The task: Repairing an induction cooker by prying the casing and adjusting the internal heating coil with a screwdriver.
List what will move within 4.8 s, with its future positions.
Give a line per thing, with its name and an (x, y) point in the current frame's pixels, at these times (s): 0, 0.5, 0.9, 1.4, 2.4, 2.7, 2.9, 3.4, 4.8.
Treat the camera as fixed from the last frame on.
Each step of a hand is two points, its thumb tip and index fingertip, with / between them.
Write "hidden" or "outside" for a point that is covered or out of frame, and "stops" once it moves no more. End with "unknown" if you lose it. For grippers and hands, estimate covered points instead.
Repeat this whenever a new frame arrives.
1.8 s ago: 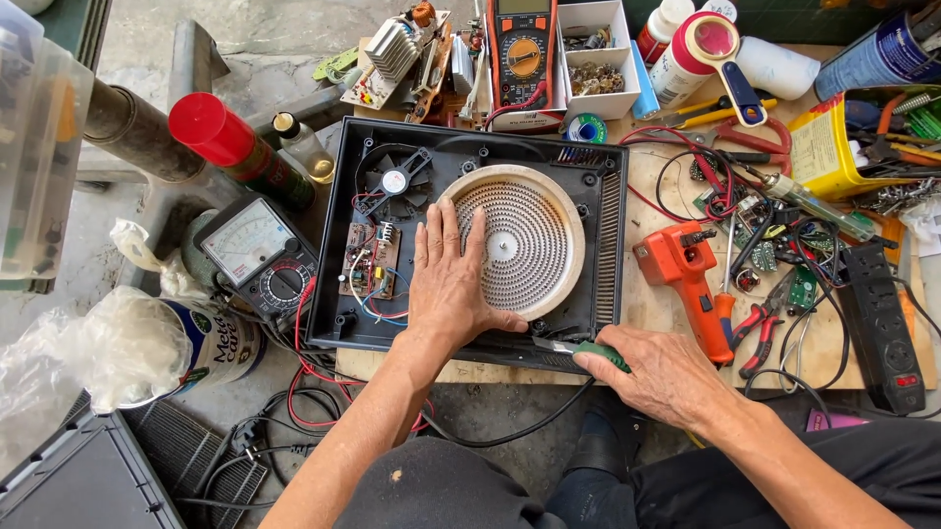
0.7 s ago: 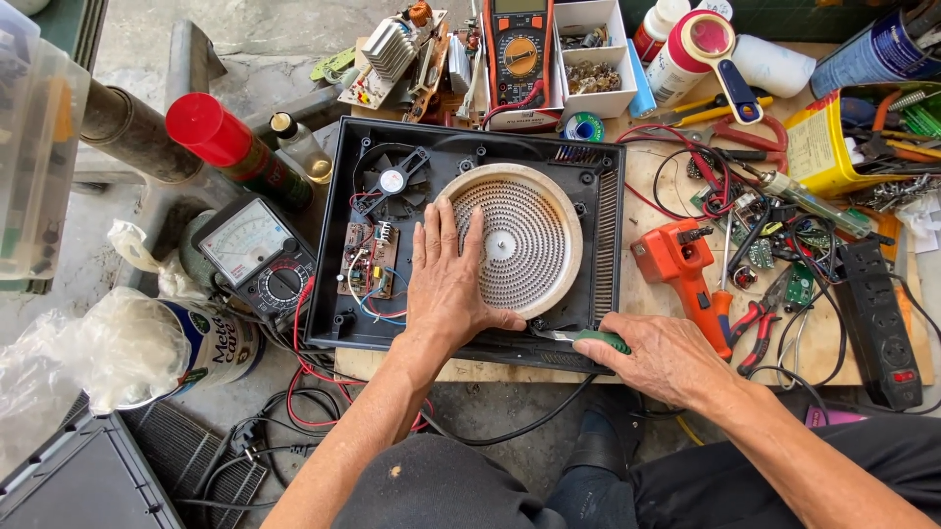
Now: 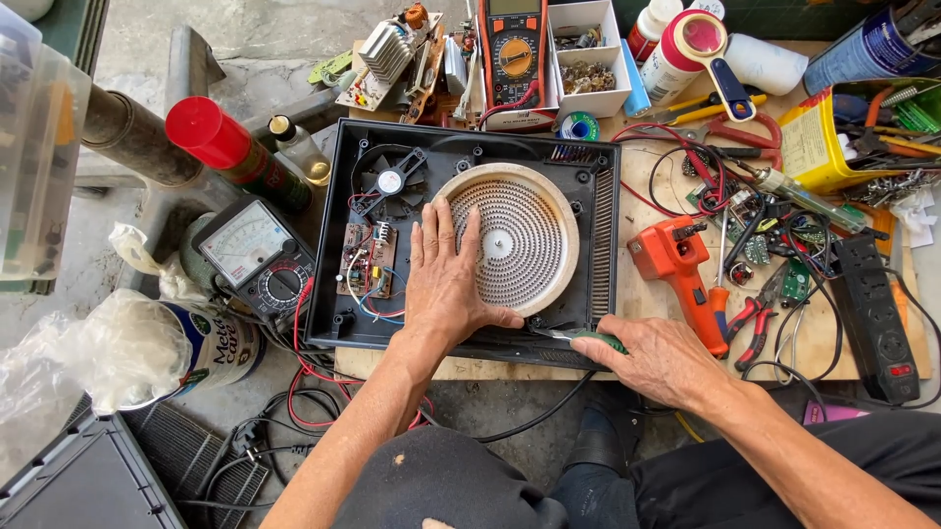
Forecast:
green-handled utility knife: (595, 339) (593, 334) (588, 369) (589, 338) (591, 345) (586, 339) (588, 336) (586, 334) (598, 336)
right hand: (585, 339)/(611, 356) (579, 331)/(609, 359) (576, 362)/(611, 378) (577, 334)/(603, 354) (588, 350)/(623, 371) (576, 342)/(611, 357) (580, 334)/(611, 349) (580, 333)/(612, 340) (592, 338)/(605, 362)

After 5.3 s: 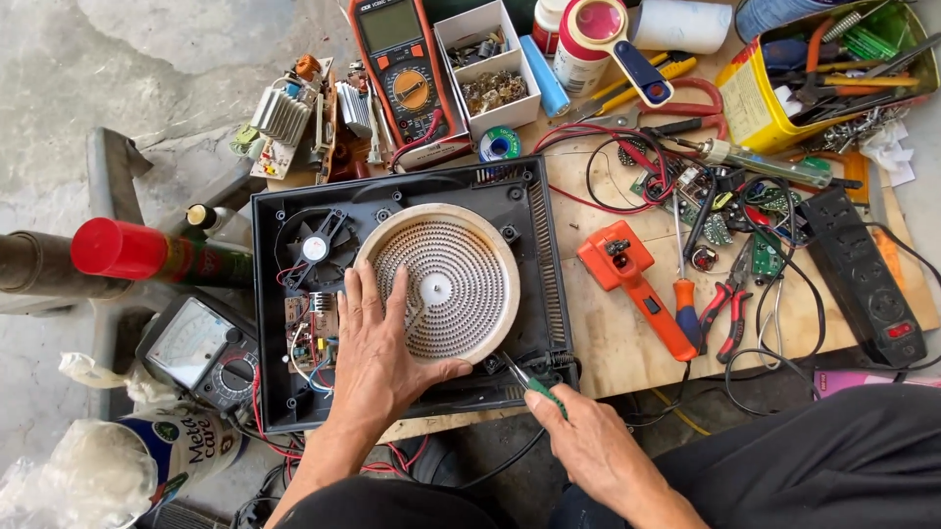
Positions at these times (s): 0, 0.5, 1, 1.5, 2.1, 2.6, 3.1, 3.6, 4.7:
open black induction cooker with round heating coil: (409, 291) (409, 291) (409, 291) (409, 291) (409, 291) (409, 291) (418, 291) (438, 321) (428, 341)
green-handled utility knife: (541, 391) (526, 404) (575, 427) (541, 430) (538, 425) (539, 417) (626, 395) (639, 390) (584, 450)
left hand: (469, 376)/(401, 270) (470, 376)/(400, 289) (504, 413)/(484, 383) (527, 434)/(502, 385) (522, 437)/(502, 388) (511, 430)/(495, 386) (275, 393)/(252, 374) (293, 448)/(283, 425) (360, 462)/(347, 461)
right hand: (538, 398)/(550, 432) (525, 415)/(541, 443) (565, 450)/(564, 437) (559, 441)/(534, 457) (552, 437)/(545, 467) (553, 427)/(535, 460) (600, 404)/(590, 409) (615, 396)/(606, 402) (564, 460)/(569, 462)

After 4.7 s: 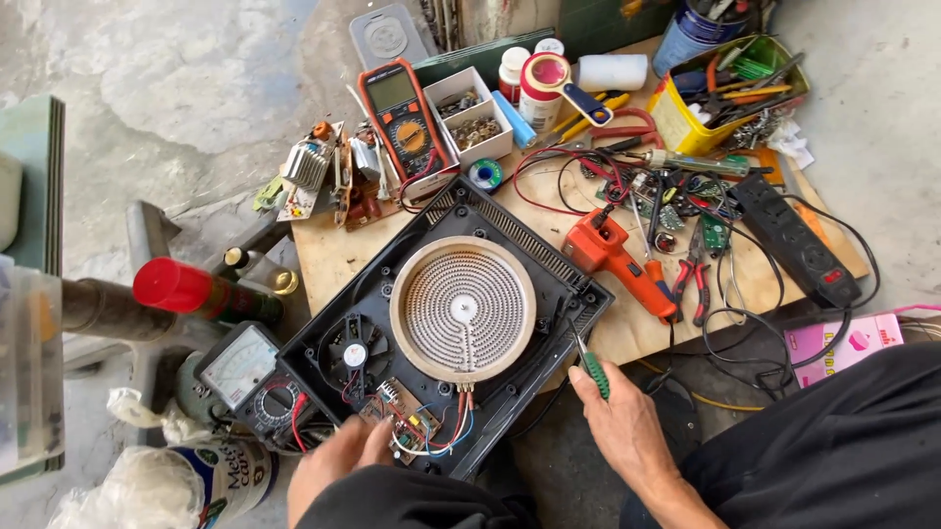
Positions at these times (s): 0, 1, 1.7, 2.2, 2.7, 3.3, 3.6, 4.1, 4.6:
green-handled utility knife: (593, 367) (559, 348) (547, 355) (548, 343) stops
left hand: (398, 434)/(386, 437) (510, 361)/(471, 249) stops
right hand: (578, 374)/(582, 383) (562, 359)/(559, 391) (548, 364)/(555, 385) (549, 357)/(555, 381) (550, 363)/(557, 387) (545, 360)/(553, 384) (546, 360)/(560, 381) (552, 348)/(559, 383) (554, 349)/(562, 385)

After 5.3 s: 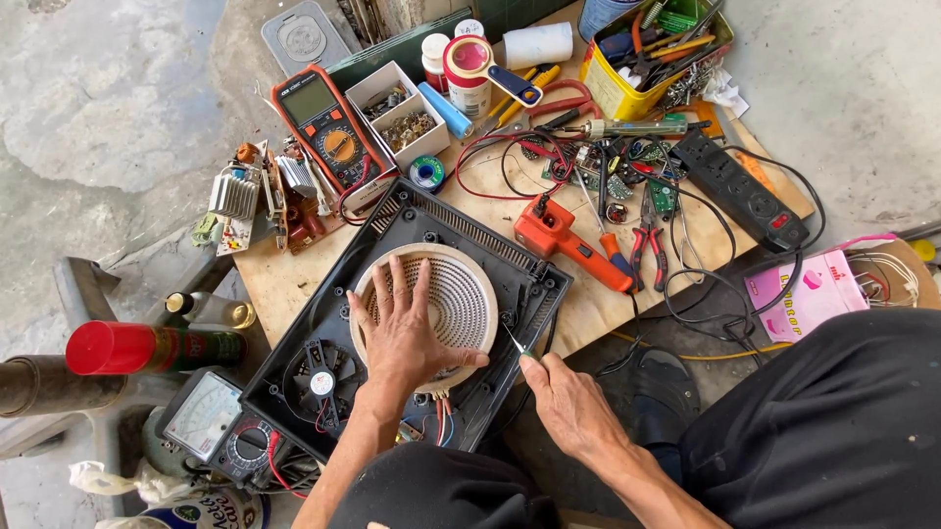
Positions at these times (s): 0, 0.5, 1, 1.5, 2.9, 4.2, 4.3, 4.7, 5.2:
green-handled utility knife: (526, 354) (520, 345) (517, 345) (543, 340) (555, 307) (563, 307) (562, 312) (557, 317) (544, 334)
left hand: (485, 370)/(426, 263) (484, 369)/(426, 262) (484, 371)/(426, 264) (485, 374)/(427, 266) (516, 323)/(511, 315) (526, 327)/(518, 309) (526, 323)/(519, 309) (510, 320)/(485, 280) (509, 356)/(428, 276)
right hand: (529, 359)/(549, 395) (524, 353)/(545, 386) (520, 352)/(525, 388) (549, 339)/(546, 377) (567, 305)/(569, 344) (573, 308)/(575, 349) (571, 311)/(574, 351) (568, 318)/(568, 359) (559, 333)/(546, 369)

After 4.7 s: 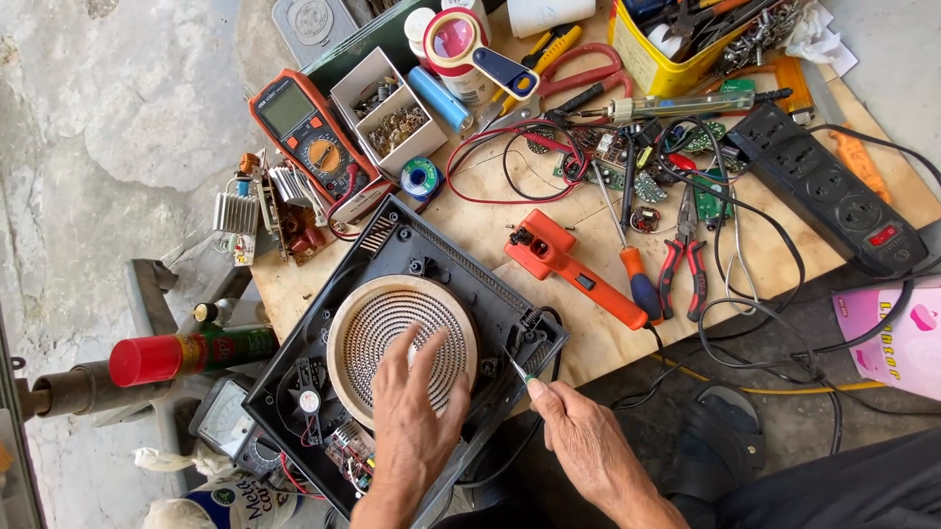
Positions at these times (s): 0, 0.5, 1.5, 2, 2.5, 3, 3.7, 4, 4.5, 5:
open black induction cooker with round heating coil: (401, 361) (401, 361) (416, 371) (414, 377) (396, 398) (405, 412) (456, 418) (418, 410) stops
green-handled utility knife: (529, 381) (521, 393) (521, 387) (551, 400) (531, 381) (494, 314) (511, 316) (506, 324) (482, 311) (472, 334)
left hand: (472, 382)/(444, 336) (488, 408)/(399, 318) (281, 406)/(260, 383) (287, 356)/(284, 352) (251, 424)/(257, 429) (272, 489)/(286, 489) (355, 528)/(361, 523) (425, 456)/(364, 350) (479, 404)/(385, 316) (484, 401)/(403, 317)
right hand: (538, 386)/(540, 432) (532, 398)/(522, 432) (503, 411)/(504, 395) (525, 401)/(528, 397) (502, 394)/(508, 392) (496, 338)/(491, 327) (516, 344)/(512, 334) (505, 345)/(497, 331) (471, 325)/(481, 298) (472, 349)/(468, 327)

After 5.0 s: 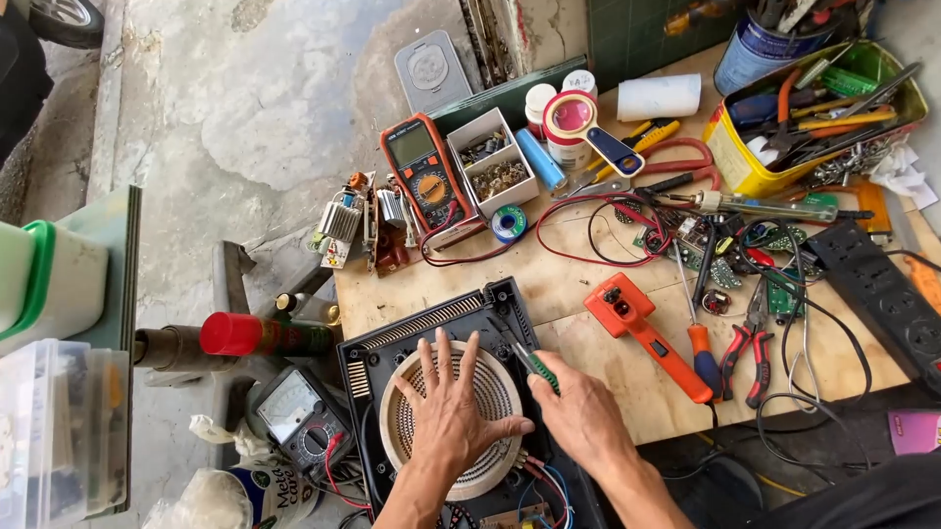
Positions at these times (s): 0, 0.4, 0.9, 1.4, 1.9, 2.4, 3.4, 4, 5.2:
green-handled utility knife: (540, 369) (538, 378) (604, 370) (679, 355) (713, 308) (586, 336) (533, 349) (519, 346) (513, 337)
left hand: (537, 434)/(474, 338) (534, 434)/(492, 345) (529, 442)/(498, 351) (524, 445)/(493, 363) stops
right hand: (539, 383)/(536, 361) (535, 392)/(540, 374) (589, 386)/(591, 365) (643, 378)/(676, 346) (688, 328)/(728, 311) (603, 338)/(585, 339) (529, 351)/(539, 360) (519, 354)/(542, 344) (512, 343)/(541, 325)

